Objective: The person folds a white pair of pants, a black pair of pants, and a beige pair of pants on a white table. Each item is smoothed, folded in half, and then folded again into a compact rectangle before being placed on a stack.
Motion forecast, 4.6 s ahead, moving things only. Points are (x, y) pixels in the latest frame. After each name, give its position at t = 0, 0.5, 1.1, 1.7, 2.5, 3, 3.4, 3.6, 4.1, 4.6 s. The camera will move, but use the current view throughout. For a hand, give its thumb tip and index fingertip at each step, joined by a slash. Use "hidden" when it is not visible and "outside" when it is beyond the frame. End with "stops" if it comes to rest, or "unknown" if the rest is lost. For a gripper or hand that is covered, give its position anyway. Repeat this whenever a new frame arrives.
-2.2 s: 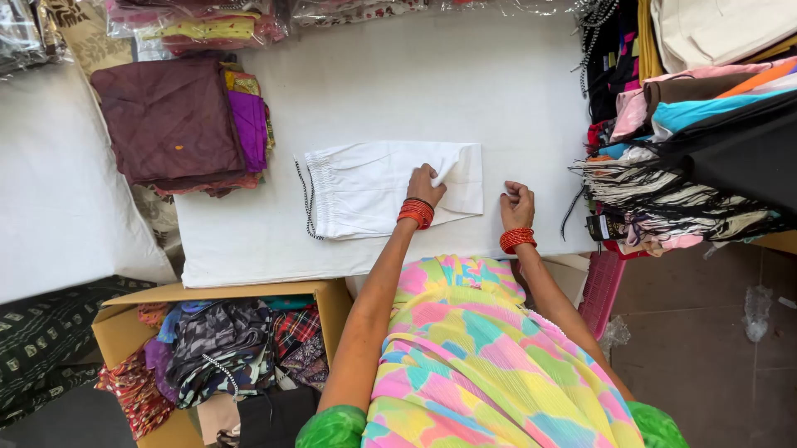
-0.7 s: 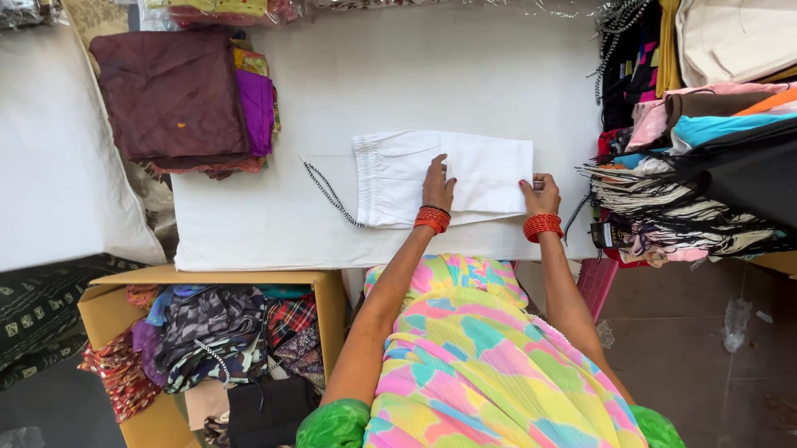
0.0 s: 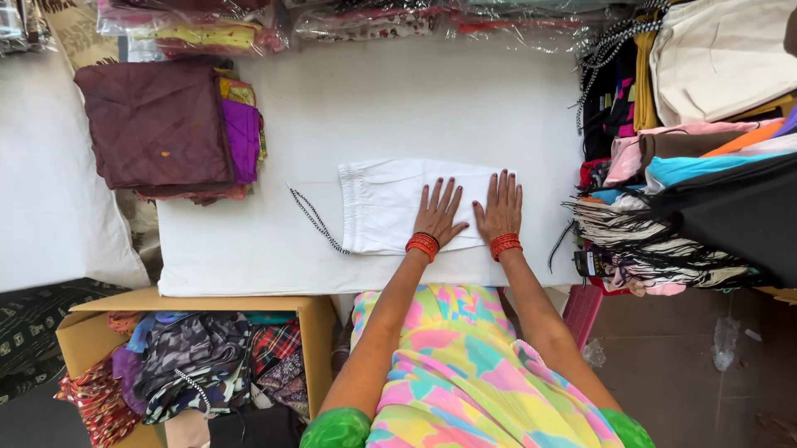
white drawstring pants: (427, 207) (427, 207) (429, 205) (392, 209) (381, 210) (388, 210) (389, 208) (387, 206) (403, 211) (411, 208)
left hand: (468, 227)/(459, 188) (450, 219)/(421, 189) (453, 210)/(441, 193) (342, 221)/(375, 223) (360, 236)/(357, 244) (352, 194)/(349, 193) (370, 194)/(362, 191) (372, 196)/(373, 197) (420, 190)/(424, 196) (382, 191)/(389, 194)
right hand: (475, 203)/(497, 175) (501, 217)/(527, 195) (500, 203)/(507, 200) (405, 226)/(408, 210) (414, 229)/(414, 205) (394, 212)/(408, 175) (418, 207)/(432, 174) (413, 229)/(416, 198) (364, 266)/(365, 233) (388, 247)/(393, 218)

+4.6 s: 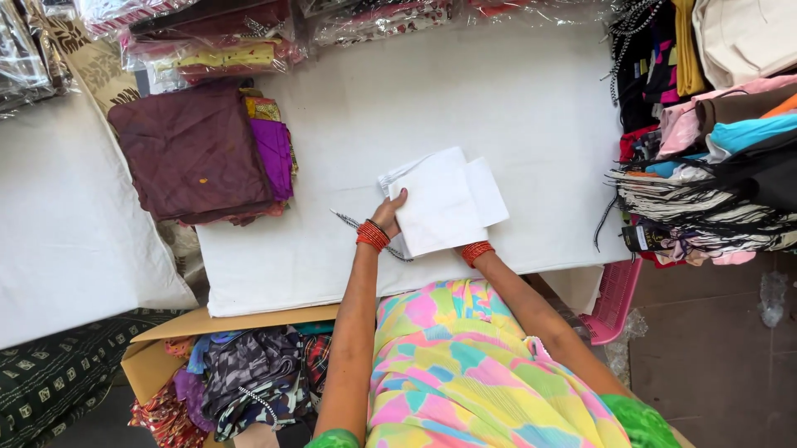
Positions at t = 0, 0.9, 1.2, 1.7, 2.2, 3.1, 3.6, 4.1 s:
white drawstring pants: (441, 202) (434, 199) (434, 199) (434, 199) (434, 199) outside (768, 33) (693, 44)
left hand: (407, 189)/(413, 190) (407, 193)/(397, 174) (459, 215)/(446, 177) (408, 199)/(384, 177) (408, 203)/(393, 200) outside (771, 24)/outside (725, 47)/outside
right hand: (421, 244)/(422, 214) (488, 219)/(492, 190) (443, 201)/(447, 169) (462, 226)/(463, 199) (460, 188)/(483, 172) outside outside (737, 103)/(779, 47)

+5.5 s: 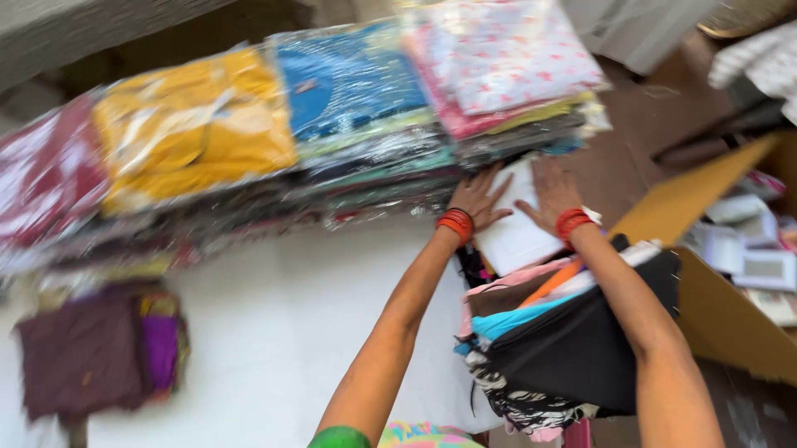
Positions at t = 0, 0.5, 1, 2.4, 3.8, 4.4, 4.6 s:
black drawstring pants: hidden outside outside outside (281, 331) stops
left hand: (512, 212)/(512, 173) (250, 404)/(222, 398) outside outside (242, 349)/(214, 337) (252, 358)/(217, 343) (234, 369)/(225, 349)
right hand: (515, 203)/(534, 158) (448, 207)/(444, 179) (323, 373)/(311, 349) (338, 382)/(322, 365) (326, 354)/(325, 346) (310, 337)/(294, 333) (327, 315)/(315, 312)

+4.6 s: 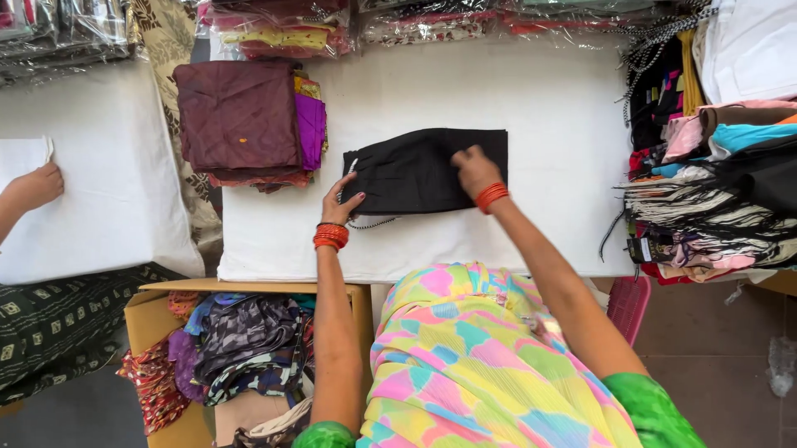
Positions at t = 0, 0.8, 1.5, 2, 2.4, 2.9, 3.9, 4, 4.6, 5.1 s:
black drawstring pants: (426, 171) (461, 188) stops
left hand: (364, 197)/(355, 175) (354, 229)/(351, 211) (441, 217)/(455, 201) (444, 215)/(457, 205) (443, 217)/(457, 205) (441, 218)/(457, 205) (453, 218)/(449, 201) (449, 206)/(447, 196) (406, 186)/(478, 183) (415, 179)/(487, 173)
right hand: (466, 165)/(455, 158) (579, 190)/(583, 187) (444, 167)/(447, 156) (469, 141)/(469, 143) (465, 156)/(467, 156) (467, 152)/(462, 152) (693, 401)/(712, 412) (637, 350)/(677, 371) (491, 216)/(499, 186) (526, 221)/(547, 195)

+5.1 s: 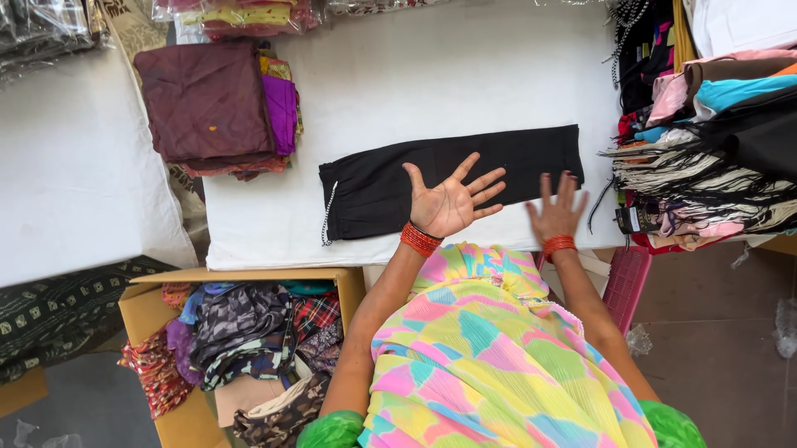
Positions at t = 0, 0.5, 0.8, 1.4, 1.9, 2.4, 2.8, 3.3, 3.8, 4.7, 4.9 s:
left hand: (402, 163)/(479, 152) (415, 152)/(498, 158) (397, 152)/(472, 147) (408, 153)/(476, 158) (410, 153)/(478, 158) (410, 151)/(479, 155) (407, 145)/(473, 147) (411, 134)/(483, 132) (396, 132)/(465, 124) (393, 149)/(425, 143) (424, 185)/(408, 159)
right hand: (525, 200)/(546, 172) (497, 195)/(512, 166) (479, 204)/(483, 184) (449, 218)/(434, 199) (447, 221)/(437, 205) (455, 219)/(457, 199) (527, 181)/(555, 153) (471, 180)/(479, 150) (553, 148)/(587, 130) (507, 182)/(535, 155) (453, 195)/(462, 160)

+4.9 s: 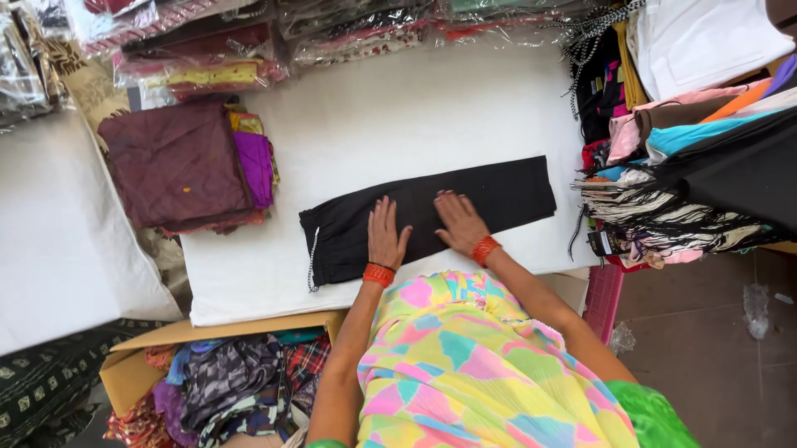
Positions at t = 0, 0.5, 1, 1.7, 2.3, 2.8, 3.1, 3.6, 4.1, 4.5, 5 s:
black drawstring pants: (430, 214) (430, 214) (430, 214) (430, 214) (430, 214) (430, 214) (430, 214) (437, 223) (446, 241) (434, 214) (433, 214)
left hand: (408, 226)/(389, 202) (347, 225)/(329, 204) (348, 224)/(325, 200) (401, 262)/(389, 238) (381, 255)/(370, 239) (388, 259)/(373, 232) (366, 267)/(346, 242) (362, 289)/(348, 267) (313, 283)/(313, 278) (312, 223)/(311, 221) (428, 239)/(414, 210)
right hand: (437, 230)/(442, 196) (537, 177)/(558, 152) (510, 189)/(517, 172) (525, 181)/(522, 182) (538, 263)/(547, 271) (492, 208)/(507, 179) (530, 195)/(558, 173) (541, 208)/(570, 197) (562, 210)/(575, 191) (568, 163)/(566, 151) (436, 234)/(440, 201)

